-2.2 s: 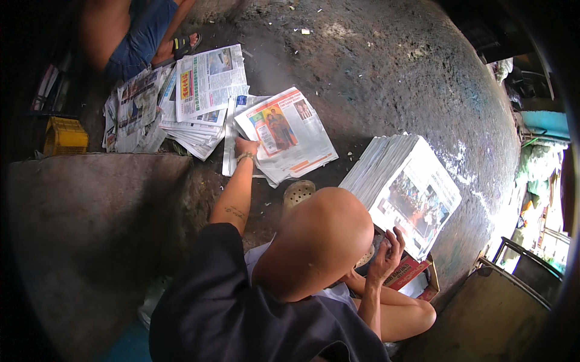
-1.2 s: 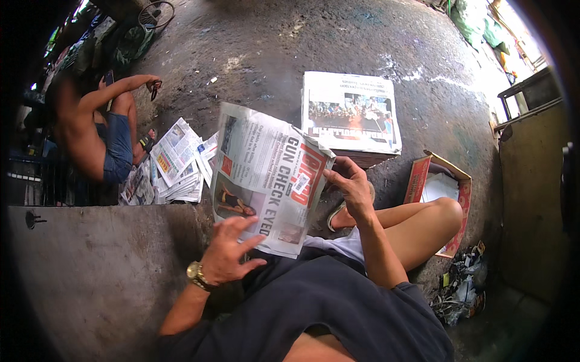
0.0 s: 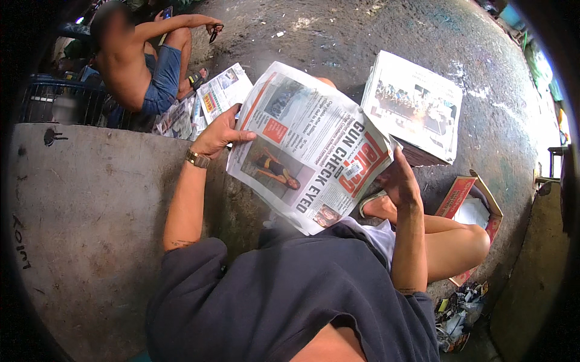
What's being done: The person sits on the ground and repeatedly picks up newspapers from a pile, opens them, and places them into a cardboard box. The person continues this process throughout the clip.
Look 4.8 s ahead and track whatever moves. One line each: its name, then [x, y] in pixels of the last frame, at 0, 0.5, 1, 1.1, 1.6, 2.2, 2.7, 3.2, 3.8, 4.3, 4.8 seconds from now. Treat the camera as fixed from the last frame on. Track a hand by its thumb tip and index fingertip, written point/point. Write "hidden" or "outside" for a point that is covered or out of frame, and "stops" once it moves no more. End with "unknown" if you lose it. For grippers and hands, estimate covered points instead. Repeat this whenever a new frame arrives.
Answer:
Tempo newspaper with 'Gun Check Eyed' headline: [308, 149] [445, 74] [430, 88] [430, 92] [412, 106] [409, 107] [408, 108] [412, 109] [410, 104] [419, 106] [419, 106]
Tempo newspaper with 'PWD Torches House' headline: [294, 108] [294, 108] [294, 108] [294, 108] [294, 108] [294, 108] [294, 108] [294, 108] [294, 108] [294, 108] [280, 123]
left hand: [256, 133]/[259, 105] [336, 21]/[341, 9] [391, 85]/[389, 77] [389, 84]/[386, 77] [375, 101]/[367, 81] [383, 122]/[388, 107] [381, 129]/[388, 112] [383, 127]/[390, 110] [388, 126]/[393, 109] [396, 129]/[401, 111] [297, 109]/[289, 96]
right hand: [386, 151]/[375, 142] [538, 107]/[543, 90] [465, 121]/[471, 112] [466, 119]/[474, 112] [446, 122]/[456, 114] [448, 121]/[452, 110] [431, 88]/[438, 78] [429, 113]/[438, 101] [416, 99]/[425, 85] [392, 67]/[402, 54] [423, 152]/[431, 137]

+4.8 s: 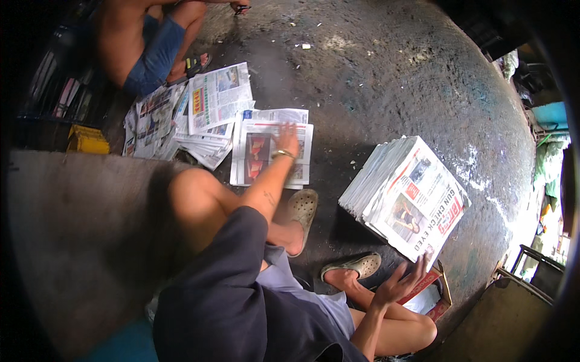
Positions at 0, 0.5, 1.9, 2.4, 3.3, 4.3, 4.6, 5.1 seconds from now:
Tempo newspaper with 'PWD Torches House' headline: [272, 155] [293, 152] [368, 265] [381, 276] [387, 257] [483, 233] [487, 224] [420, 205]
left hand: [296, 142]/[292, 125] [291, 136]/[290, 129] [360, 241]/[369, 229] [368, 252]/[362, 249] [364, 266]/[373, 243] [457, 157]/[462, 151] [443, 181]/[444, 176] [377, 189]/[377, 181]
right hand: [407, 264]/[420, 254] [388, 251]/[398, 240] [354, 262]/[386, 229] [388, 268]/[396, 243] [379, 262]/[385, 244] [499, 263]/[504, 257] [481, 266]/[486, 265] [417, 255]/[420, 247]

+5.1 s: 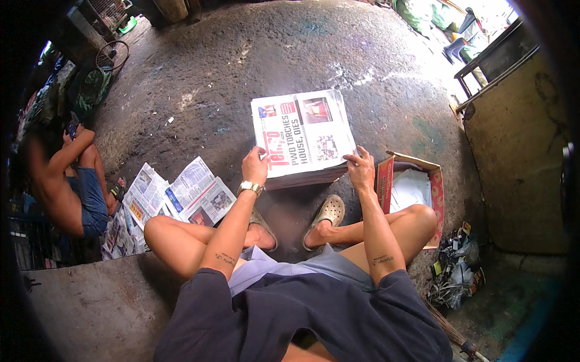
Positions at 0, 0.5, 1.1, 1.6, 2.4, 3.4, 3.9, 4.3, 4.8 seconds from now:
Tempo newspaper with 'PWD Torches House' headline and colorful back page: [209, 205] [209, 205] [209, 205] [209, 205] [209, 205] [209, 205] [210, 213] [193, 177] [260, 192]
left hand: [268, 156]/[263, 151] [272, 153]/[270, 147] [317, 161]/[306, 139] [319, 161]/[307, 140] [323, 163]/[313, 142] [321, 159]/[313, 141] [221, 195]/[218, 186] [185, 165]/[183, 160] [226, 187]/[231, 182]
right hand: [351, 162]/[346, 156] [352, 164]/[346, 157] [367, 161]/[367, 152] [357, 163]/[362, 155] [323, 59]/[318, 59] [278, 109]/[281, 93] [333, 173]/[332, 162] [262, 174]/[264, 155] [288, 190]/[290, 177]

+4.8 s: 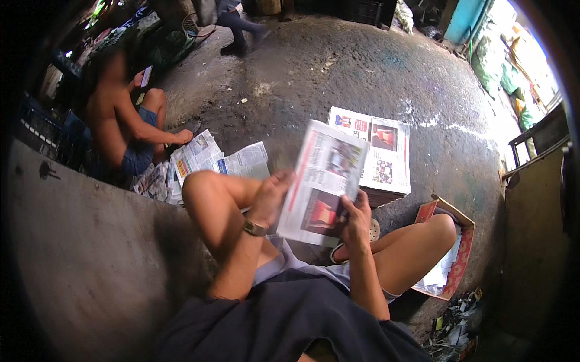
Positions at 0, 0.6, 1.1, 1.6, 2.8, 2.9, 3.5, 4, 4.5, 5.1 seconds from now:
Tempo newspaper with 'PWD Torches House' headline and colorful back page: [323, 184] [336, 167] [334, 173] [341, 184] [291, 224] [289, 231] [320, 192] [369, 157] [368, 153] [375, 153]
left hand: [290, 172]/[295, 170] [341, 189]/[341, 186] [347, 198]/[346, 192] [344, 193]/[327, 173] [235, 210]/[252, 213] [251, 235]/[253, 231] [272, 205]/[271, 192] [331, 161]/[326, 154] [330, 159]/[324, 152] [342, 161]/[326, 151]
right hand: [342, 195]/[346, 185] [331, 200]/[355, 178] [355, 191]/[351, 181] [348, 204]/[344, 199] [325, 228]/[327, 214] [321, 238]/[324, 221] [364, 216]/[371, 199] [405, 177]/[415, 168] [404, 175]/[413, 166] [412, 172]/[423, 165]

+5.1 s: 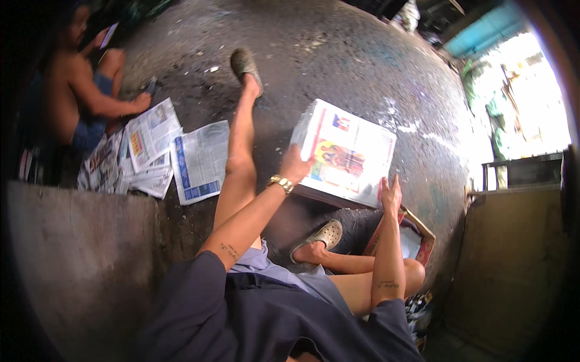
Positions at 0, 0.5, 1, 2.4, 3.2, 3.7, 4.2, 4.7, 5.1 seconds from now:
newspaper with blue-bordered page: [201, 162] [201, 162] [208, 166] [276, 204] [255, 216] [295, 205] [321, 176] [389, 127] [338, 157]
left hand: [311, 157]/[294, 142] [231, 131]/[222, 127] [199, 139]/[200, 132] [206, 198]/[208, 172] [194, 162]/[195, 150] [109, 126]/[106, 103] [248, 192]/[254, 175] [319, 112]/[318, 108] [291, 156]/[288, 153]
right hand: [382, 177]/[393, 171] [410, 196]/[415, 191] [398, 210]/[404, 203] [325, 204]/[324, 192] [309, 211]/[312, 193] [286, 214]/[273, 187] [388, 193]/[393, 172] [425, 130]/[430, 123] [373, 157]/[378, 152]

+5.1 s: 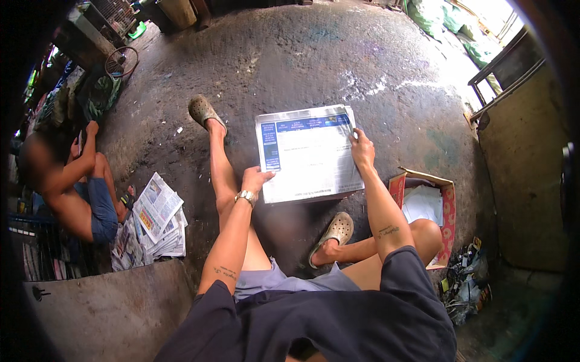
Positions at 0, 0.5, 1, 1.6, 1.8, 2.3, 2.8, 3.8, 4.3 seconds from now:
newspaper with blue-bordered page: [310, 155] [312, 153] [311, 151] [317, 153] [315, 154] [314, 157] [307, 156] [314, 141] [309, 142]
left hand: [273, 173]/[270, 171] [277, 172]/[264, 173] [281, 173]/[264, 171] [319, 161]/[304, 138] [317, 163]/[302, 140] [313, 166]/[299, 141] [312, 166]/[297, 140] [284, 155]/[283, 151] [289, 185]/[280, 175]
right hand: [350, 136]/[354, 128] [353, 133]/[357, 125] [357, 134]/[359, 124] [362, 126]/[367, 119] [353, 112]/[357, 109] [353, 110]/[356, 112] [318, 115]/[320, 98] [373, 154]/[375, 158] [362, 174]/[365, 151]

